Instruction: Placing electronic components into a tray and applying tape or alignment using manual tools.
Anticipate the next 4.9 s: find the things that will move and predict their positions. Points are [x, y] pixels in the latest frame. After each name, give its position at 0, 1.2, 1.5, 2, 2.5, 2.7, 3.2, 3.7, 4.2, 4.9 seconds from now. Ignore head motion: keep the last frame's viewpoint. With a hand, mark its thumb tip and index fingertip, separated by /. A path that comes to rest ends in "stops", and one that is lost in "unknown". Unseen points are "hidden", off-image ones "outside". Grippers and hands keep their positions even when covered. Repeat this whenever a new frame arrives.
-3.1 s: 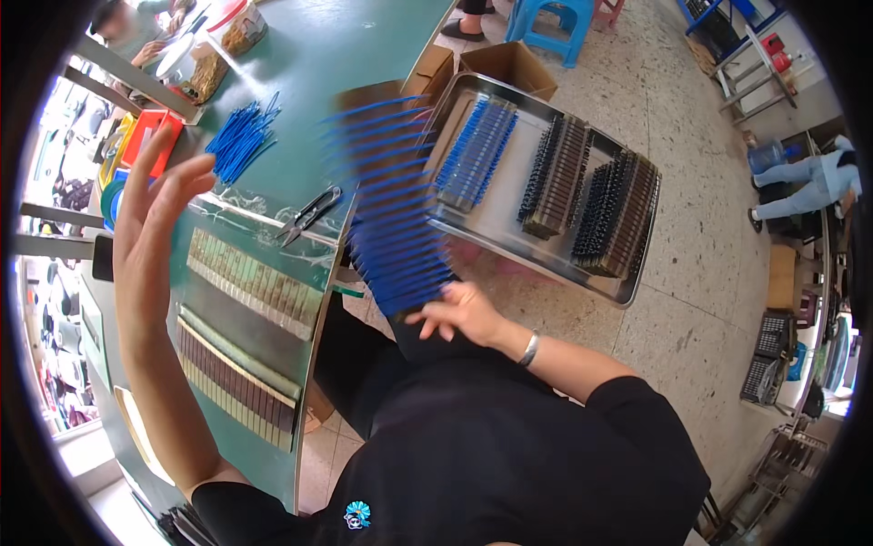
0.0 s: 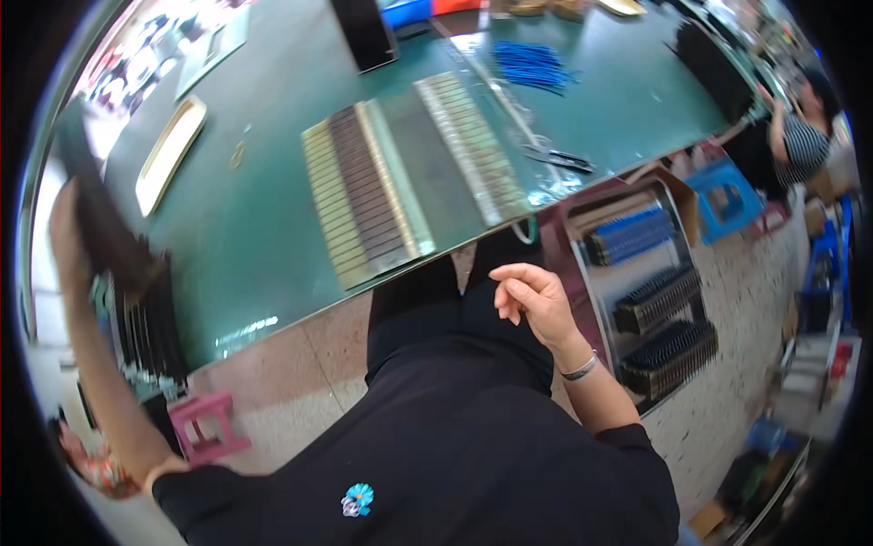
dark brown backing strip: [102, 205] [417, 169] stops
handful of blue wires: hidden [517, 78] [506, 77] [503, 80] [545, 74] [538, 64] [414, 127] [414, 87] [417, 74] [415, 87]
left hand: [113, 153]/[122, 151] [410, 264]/[391, 193] [391, 254]/[388, 201] [389, 253]/[392, 222] [378, 239]/[384, 219] [387, 218]/[397, 199] [394, 153]/[398, 160] [338, 148]/[343, 140] [358, 152]/[368, 127] [346, 144]/[343, 136]
right hand: [507, 285]/[490, 269] [536, 97]/[530, 78] [532, 89]/[524, 78] [523, 91]/[519, 87] [531, 78]/[531, 78] [529, 73]/[525, 72] [410, 149]/[410, 157] [409, 103]/[417, 107] [423, 84]/[433, 87] [410, 104]/[422, 109]

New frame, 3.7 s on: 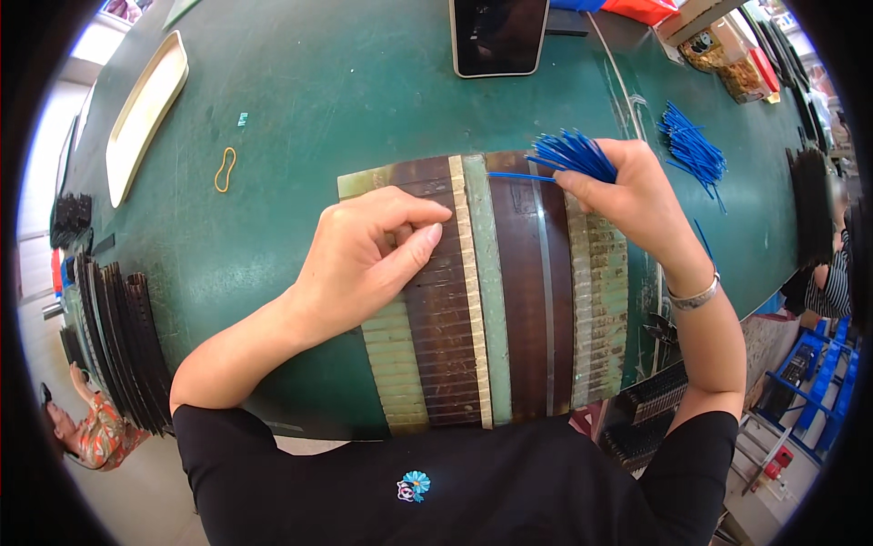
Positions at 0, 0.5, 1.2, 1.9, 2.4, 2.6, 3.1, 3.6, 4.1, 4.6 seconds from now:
handful of blue wires: [580, 158] [590, 134] [588, 171] [567, 183] [575, 212] [579, 211] [563, 195] [542, 214] [570, 239] [563, 227]
left hand: [434, 231]/[442, 212] [460, 233]/[488, 203] [448, 227]/[445, 210] [428, 248]/[457, 215] [475, 260]/[497, 228] [474, 258]/[483, 232] [452, 275]/[471, 253] [431, 265]/[456, 240] [473, 281]/[496, 257] [439, 278]/[450, 259]
right hand: [559, 178]/[566, 185] [590, 152]/[599, 161] [566, 189]/[577, 204] [561, 199]/[577, 212] [562, 230]/[568, 235] [550, 241]/[557, 250] [556, 210]/[559, 205] [533, 227]/[554, 228] [555, 251]/[565, 252] [550, 244]/[565, 251]

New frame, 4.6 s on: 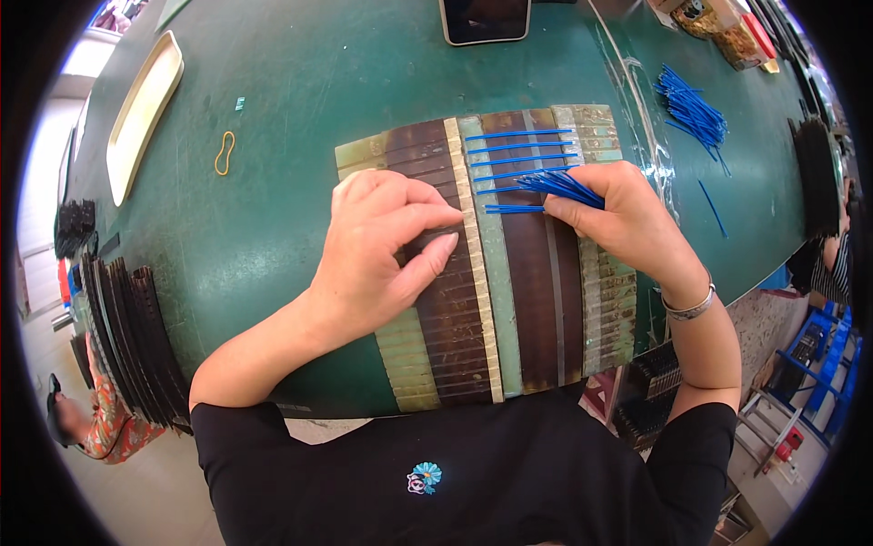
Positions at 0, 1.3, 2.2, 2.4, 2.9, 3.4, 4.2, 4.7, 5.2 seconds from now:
handful of blue wires: [563, 187] [618, 207] [560, 213] [551, 213] [626, 206] [557, 230] [633, 217] [584, 256] [567, 248]
left hand: [440, 244]/[450, 223] [471, 275]/[498, 244] [456, 292]/[474, 281] [462, 304]/[483, 294] [471, 298]/[498, 267] [465, 304]/[492, 279] [474, 314]/[499, 287] [462, 304]/[467, 287] [479, 326]/[497, 303]
right hand: [551, 206]/[567, 213] [600, 207]/[603, 210] [546, 231]/[560, 230] [545, 225]/[556, 217] [594, 218]/[598, 216] [559, 237]/[566, 227] [592, 238]/[601, 235] [571, 272]/[573, 264] [561, 261]/[564, 248]

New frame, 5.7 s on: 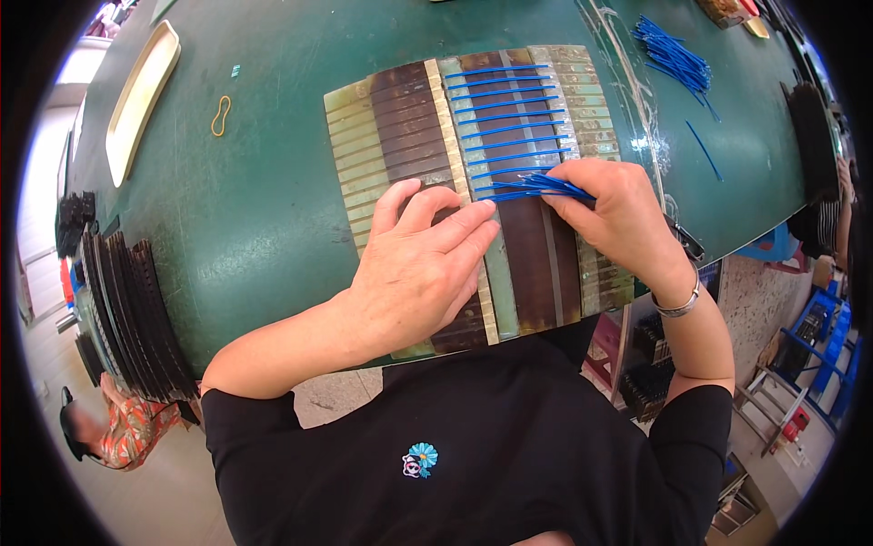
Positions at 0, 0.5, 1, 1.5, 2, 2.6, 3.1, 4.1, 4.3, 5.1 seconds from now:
handful of blue wires: [557, 187] [568, 201] [587, 210] [544, 217] [571, 231] [582, 216] [583, 232] [590, 236] [577, 245] [603, 229]
left hand: [464, 264]/[488, 229] [432, 251]/[452, 227] [450, 263]/[478, 239] [452, 287]/[476, 265] [469, 285]/[494, 247] [475, 288]/[495, 249] [473, 271]/[471, 264] [481, 288]/[499, 264] [489, 292]/[499, 268] [462, 298]/[481, 278]
right hand: [553, 193]/[555, 179] [559, 213]/[562, 201] [573, 220]/[581, 211] [537, 226]/[546, 218] [559, 243]/[568, 240] [565, 232]/[569, 230] [561, 253]/[568, 255] [580, 243]/[586, 246] [560, 268]/[566, 272] [581, 245]/[589, 240]

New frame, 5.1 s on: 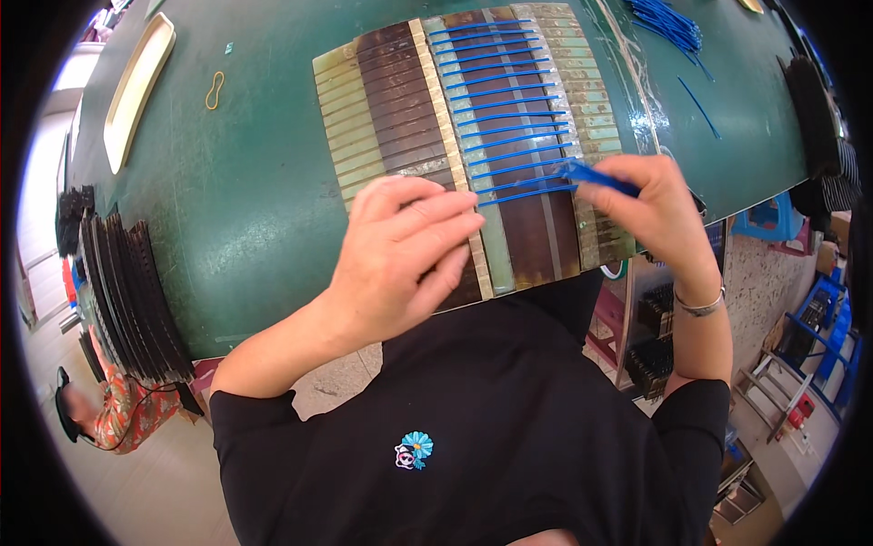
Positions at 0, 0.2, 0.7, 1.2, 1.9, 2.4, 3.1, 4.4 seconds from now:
handful of blue wires: [600, 179] [557, 201] [594, 200] [574, 206] [544, 258] [554, 219] [572, 242] [556, 233]
left hand: [456, 252]/[473, 228] [444, 257]/[464, 231] [479, 271]/[497, 233] [449, 253]/[455, 238] [479, 276]/[489, 248] [465, 288]/[477, 274] [488, 288]/[496, 269] [478, 313]/[503, 293]
right hand: [578, 195]/[587, 191] [554, 213]/[562, 206] [582, 218]/[587, 220] [566, 223]/[572, 218] [541, 264]/[544, 259] [553, 230]/[560, 220] [561, 265]/[564, 260] [559, 240]/[564, 232]

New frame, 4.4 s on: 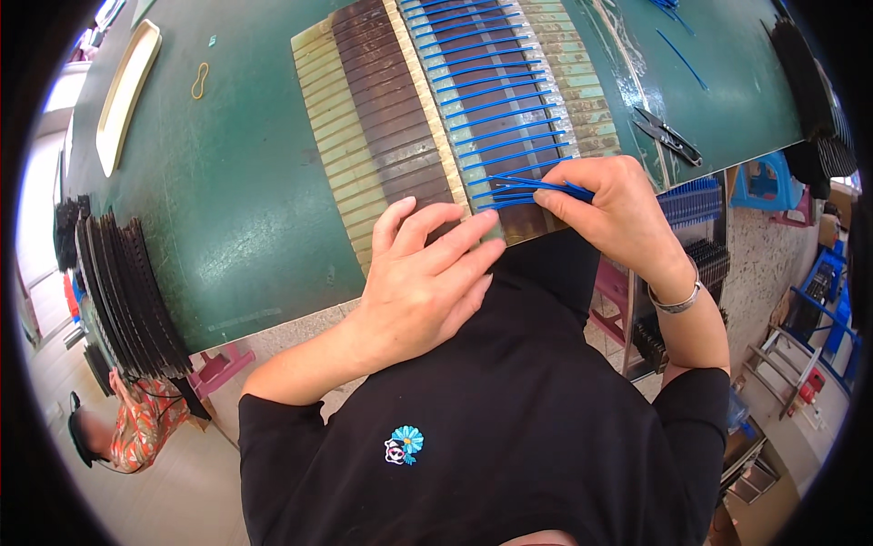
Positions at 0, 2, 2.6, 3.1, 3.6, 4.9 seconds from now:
single blue wire: [682, 59] [662, 58] [658, 25] stops
black thread snips: [667, 136] [667, 136] [670, 124] [690, 232] [651, 221] [598, 378]
green tape roll: [612, 219] [612, 219] [612, 219] [612, 219] [612, 233] [543, 307]
left hand: [469, 277]/[494, 252] [435, 204]/[451, 186] [429, 222]/[448, 208] [468, 267]/[496, 262] [497, 264]/[527, 260] outside
right hand: [549, 195]/[554, 188] [673, 67]/[675, 60] [653, 135]/[654, 120] [667, 220]/[660, 208] [612, 202]/[608, 203] [556, 362]/[537, 359]

